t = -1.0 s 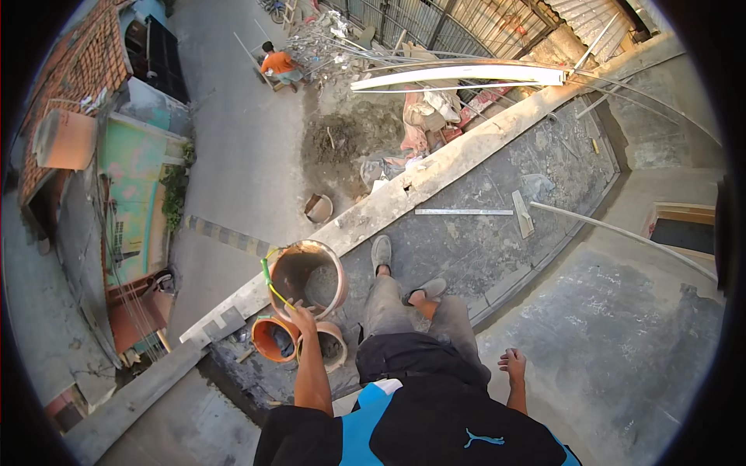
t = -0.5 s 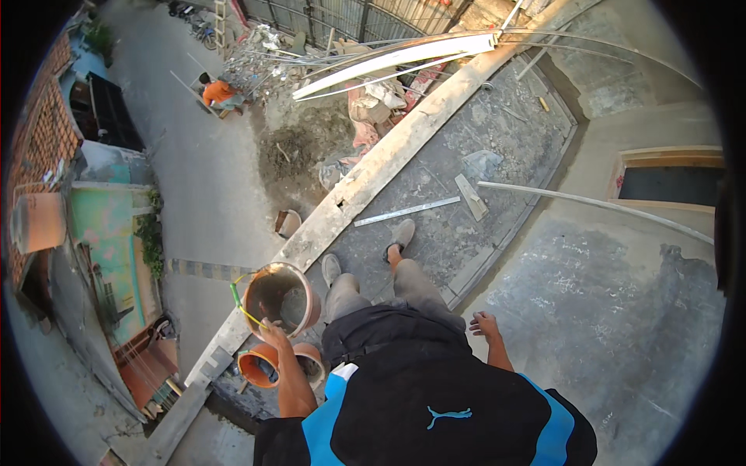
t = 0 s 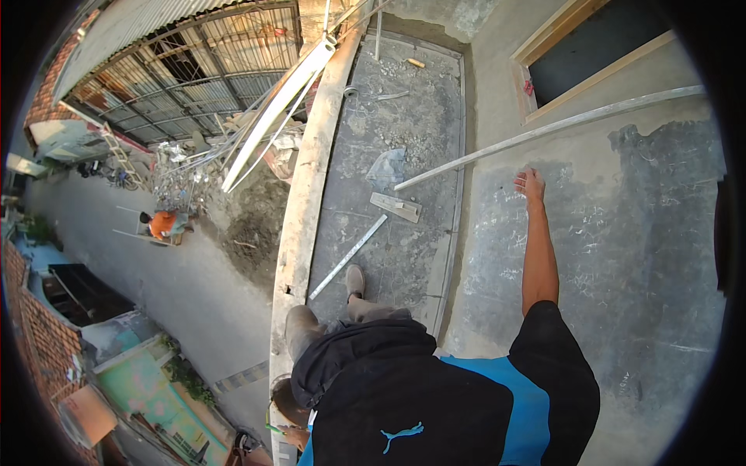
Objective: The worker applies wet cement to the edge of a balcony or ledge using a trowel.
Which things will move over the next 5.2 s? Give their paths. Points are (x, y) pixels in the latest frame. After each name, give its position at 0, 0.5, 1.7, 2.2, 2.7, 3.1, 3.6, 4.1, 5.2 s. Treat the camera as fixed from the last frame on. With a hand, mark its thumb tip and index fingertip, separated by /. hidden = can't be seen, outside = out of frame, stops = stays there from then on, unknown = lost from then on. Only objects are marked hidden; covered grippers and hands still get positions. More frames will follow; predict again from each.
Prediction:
orange bucket with yellow and green handle: (289, 401) (285, 346) (259, 171) (288, 169) (277, 95) (259, 58) (240, 43) (264, 46) (262, 65)
thin white PVC pipe: (328, 15) (328, 15) (328, 15) (309, 7) outside outside outside outside outside
left hand: (268, 409)/(278, 410) (270, 364)/(282, 364) (247, 192)/(260, 195) (263, 169)/(274, 173) (274, 98)/(271, 107) (268, 45)/(267, 48) (264, 29)/(255, 33) (274, 41)/(264, 42) (258, 80)/(245, 84)
right hand: (525, 166)/(522, 169) (379, 228)/(382, 225) (389, 62)/(394, 66) (342, 40)/(359, 43) (331, 13)/(333, 16) (303, 8)/(302, 15) (266, 36)/(273, 45) (270, 38)/(273, 44) outside

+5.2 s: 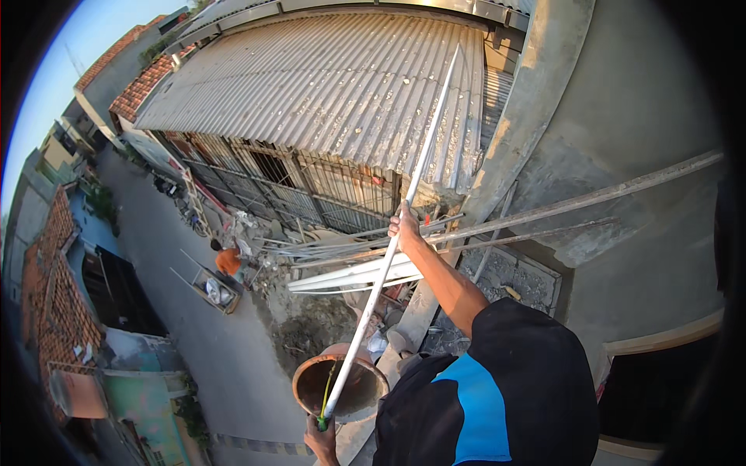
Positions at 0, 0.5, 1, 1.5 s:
orange bucket with yellow and green handle: (339, 386) (335, 451) (324, 426) (310, 424)
thin white PVC pipe: (407, 204) (392, 255) (338, 343) (307, 274)
left hand: (333, 417)/(320, 416) (338, 456)/(324, 457) (331, 438)/(320, 437) (301, 390)/(279, 382)
right hand: (405, 203)/(398, 214) (379, 280)/(380, 294) (332, 244)/(341, 267) (254, 246)/(273, 267)

